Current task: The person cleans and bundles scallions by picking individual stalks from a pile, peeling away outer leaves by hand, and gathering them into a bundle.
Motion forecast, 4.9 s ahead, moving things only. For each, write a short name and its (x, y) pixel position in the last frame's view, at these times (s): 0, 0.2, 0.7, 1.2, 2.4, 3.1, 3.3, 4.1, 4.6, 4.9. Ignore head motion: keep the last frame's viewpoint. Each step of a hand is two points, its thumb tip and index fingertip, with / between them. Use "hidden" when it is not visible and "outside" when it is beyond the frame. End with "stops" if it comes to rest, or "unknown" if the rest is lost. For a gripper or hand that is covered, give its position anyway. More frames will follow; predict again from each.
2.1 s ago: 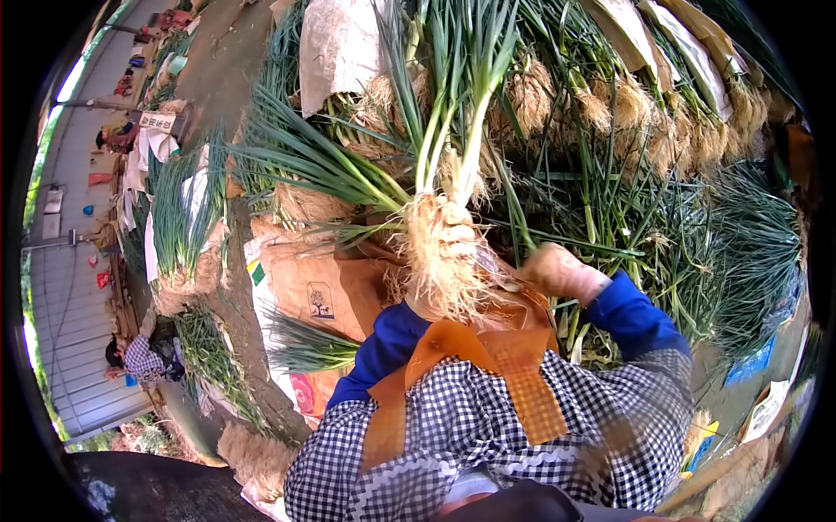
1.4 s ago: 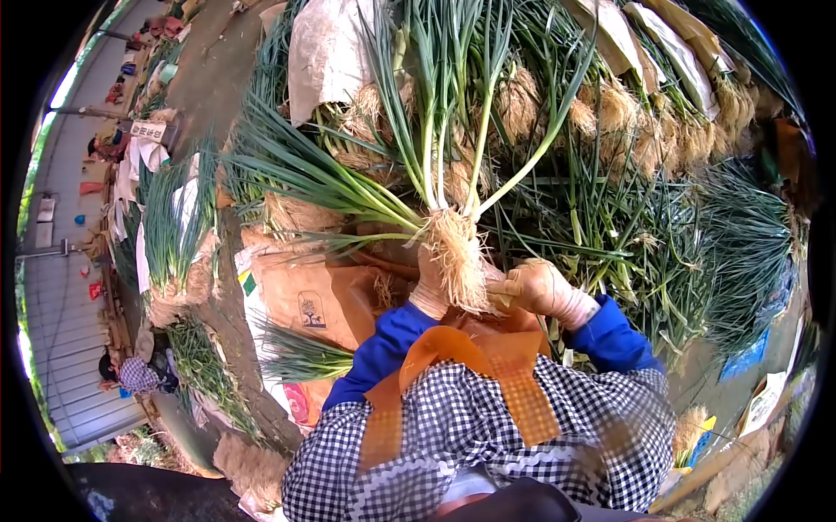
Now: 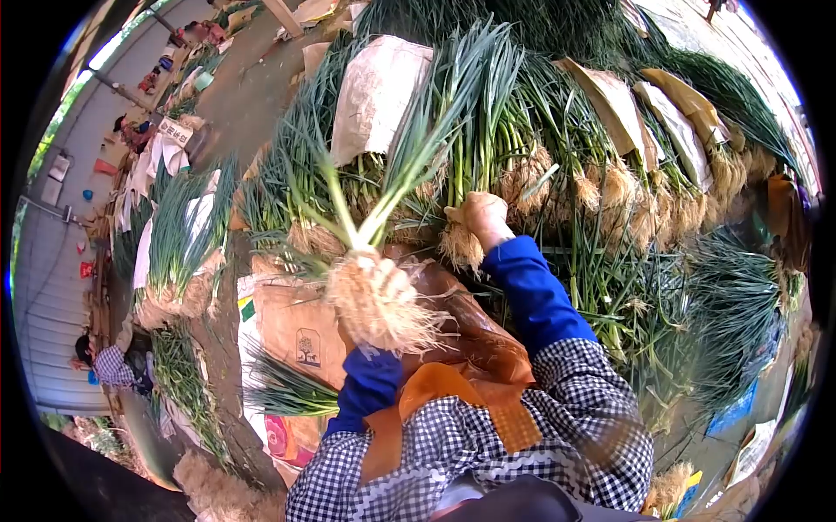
large bunch of scallions: (372, 215) (358, 222) (434, 243) (423, 245) (440, 245) (424, 237) hidden hidden hidden hidden
left hand: (357, 269)/(368, 262) (349, 265)/(360, 255) (459, 296)/(476, 290) (441, 285)/(462, 286) (475, 309)/(487, 299) (403, 288)/(420, 279) unknown
right hand: (448, 210)/(474, 210) (484, 201)/(482, 207) (475, 233)/(490, 243) (487, 227)/(474, 240) (570, 302)/(571, 309) (495, 285)/(500, 294) (492, 232)/(502, 230) (484, 257)/(495, 248) (481, 259)/(489, 261) (496, 219)/(503, 211)

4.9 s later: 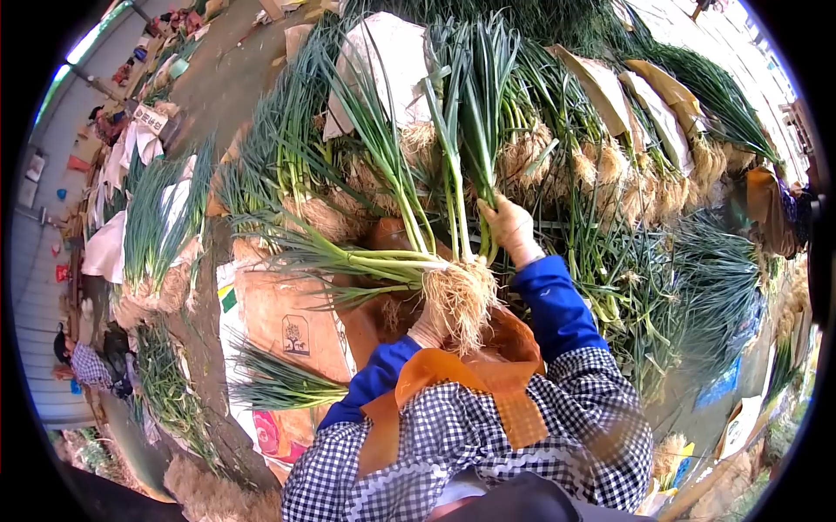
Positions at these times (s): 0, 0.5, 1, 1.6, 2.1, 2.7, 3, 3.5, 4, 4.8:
large bunch of scallions: hidden hidden hidden hidden (412, 208) (418, 218) (417, 214) (425, 211) (423, 224) (176, 274)
right hand: (485, 203)/(492, 196) (501, 301)/(514, 299) (476, 205)/(468, 205) (464, 223)/(454, 221) (475, 236)/(480, 230) (459, 277)/(469, 281) (513, 283)/(509, 273) (479, 245)/(481, 243) (476, 233)/(470, 223) (503, 205)/(494, 226)

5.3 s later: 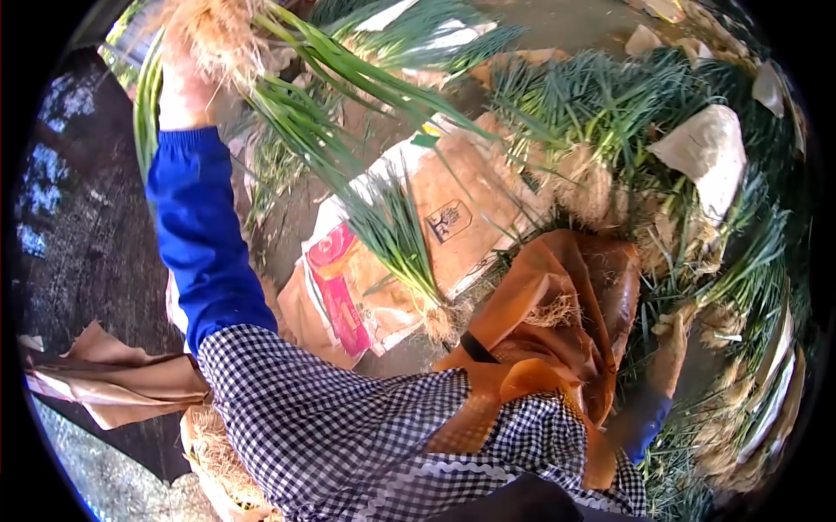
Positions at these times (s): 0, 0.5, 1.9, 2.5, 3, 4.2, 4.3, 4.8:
large bunch of scallions: (294, 72) (348, 186) (438, 237) stops
small bunch of scallions: (725, 268) (725, 268) (725, 268) (725, 268) (725, 268) (726, 309) (726, 314) (720, 317)
left hand: (197, 29)/(227, 6) (406, 219)/(412, 209) (670, 320)/(678, 315) (684, 314)/(692, 310) (685, 325)/(693, 319) (687, 350)/(689, 348) (685, 355)/(688, 356) (672, 363)/(670, 362)
right hand: (680, 319)/(665, 317) (673, 336)/(658, 341) (721, 311)/(723, 328) (606, 461)/(607, 457) (733, 315)/(734, 327) (684, 423)/(675, 435) (696, 398)/(688, 405) (720, 341)/(717, 342)

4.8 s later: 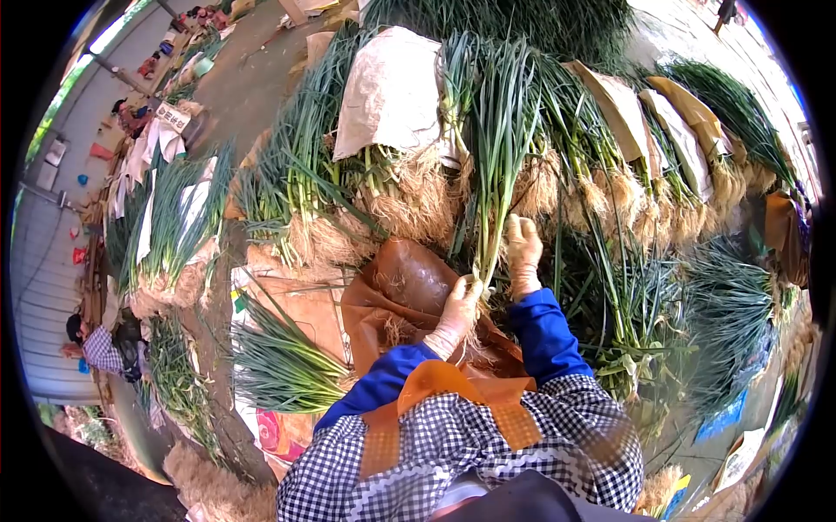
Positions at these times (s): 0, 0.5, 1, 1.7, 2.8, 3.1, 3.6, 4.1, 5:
small bunch of scallions: (492, 202) (482, 201) (480, 202) (488, 201) (472, 205) (476, 208) stops
left hand: (478, 282)/(482, 279) (470, 280)/(478, 278) (463, 272)/(476, 270) (478, 288)/(468, 268) (424, 255)/(453, 263) (456, 267)/(477, 270) (460, 282)/(475, 285) (462, 284)/(478, 294) (454, 276)/(469, 277)
right hand: (505, 220)/(506, 221) (488, 233)/(485, 240) (512, 240)/(505, 239) (484, 225)/(491, 223) (477, 346)/(488, 343) (498, 262)/(498, 254) (475, 293)/(481, 294) (471, 252)/(459, 253) (474, 302)/(480, 302)

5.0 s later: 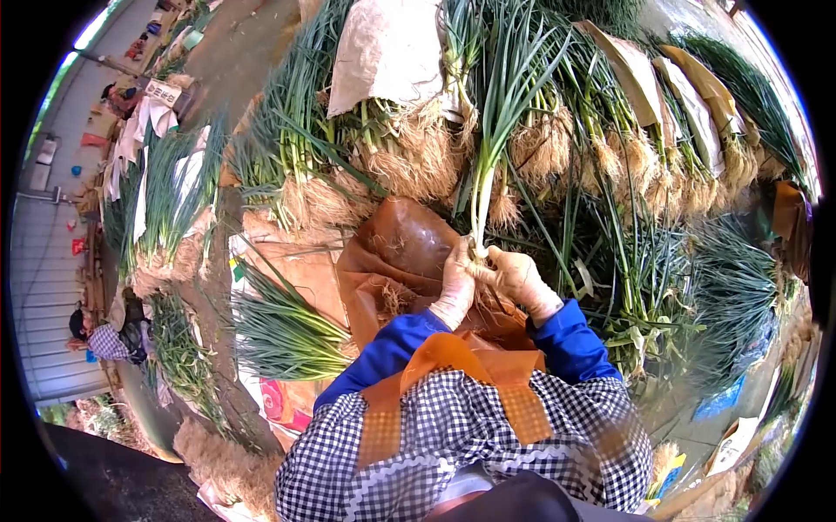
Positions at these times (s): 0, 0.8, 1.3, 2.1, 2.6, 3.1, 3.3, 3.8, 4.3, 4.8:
small bunch of scallions: (487, 170) (492, 168) (493, 164) (505, 169) (493, 165) (493, 161) (500, 162) (501, 163) (480, 168) (491, 174)
left hand: (459, 237)/(476, 239) (455, 229)/(473, 227) (461, 227)/(467, 217) (477, 252)/(475, 223) (471, 241)/(487, 233) (474, 246)/(472, 217) (482, 253)/(474, 216) (471, 248)/(460, 212) (467, 251)/(475, 245) (481, 266)/(488, 254)
right hand: (481, 267)/(488, 266) (505, 312)/(514, 307) (536, 318)/(532, 312) (536, 305)/(547, 304) (506, 293)/(511, 306) (511, 276)/(514, 288) (540, 265)/(543, 255) (586, 280)/(584, 283) (510, 285)/(501, 279) (473, 220)/(469, 219)

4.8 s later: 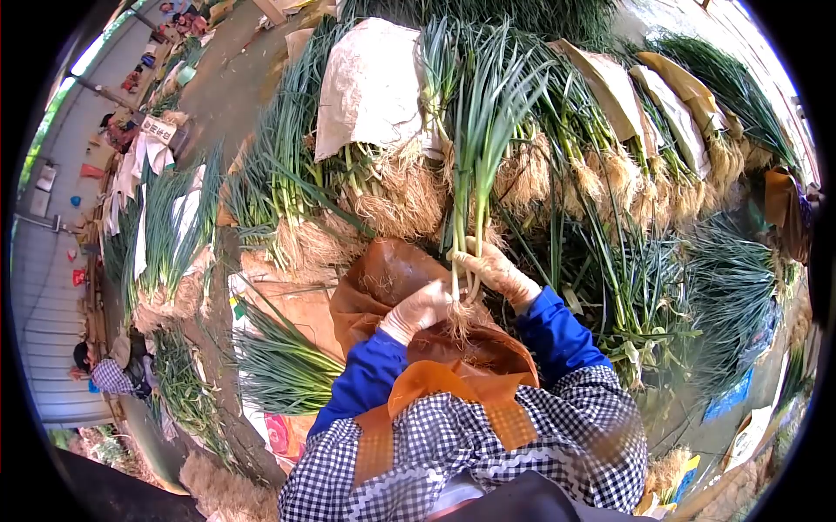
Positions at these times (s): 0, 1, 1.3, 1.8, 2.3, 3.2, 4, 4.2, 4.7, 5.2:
small bunch of scallions: (470, 209) (441, 212) (446, 216) (443, 213) (454, 206) (449, 209) (435, 209) (397, 197) (390, 188) (426, 216)
clump of unpeeled scallions: hidden hidden hidden (511, 126) (511, 126) (511, 126) (511, 126) (511, 126) (508, 129) (499, 210)
left hand: (466, 298)/(474, 286) (477, 286)/(474, 281) (476, 287)/(473, 285) (472, 283)/(470, 281) (474, 284)/(468, 290) (467, 278)/(464, 275) (442, 273)/(454, 267) (422, 275)/(428, 252) (444, 251)/(451, 242) (496, 288)/(491, 272)
right hand: (457, 255)/(453, 254) (488, 283)/(505, 288) (516, 261)/(530, 260) (476, 317)/(484, 320) (465, 238)/(476, 241) (470, 291)/(478, 301) (497, 310)/(502, 307) (523, 296)/(530, 289) (507, 164)/(522, 164) (506, 238)/(518, 241)

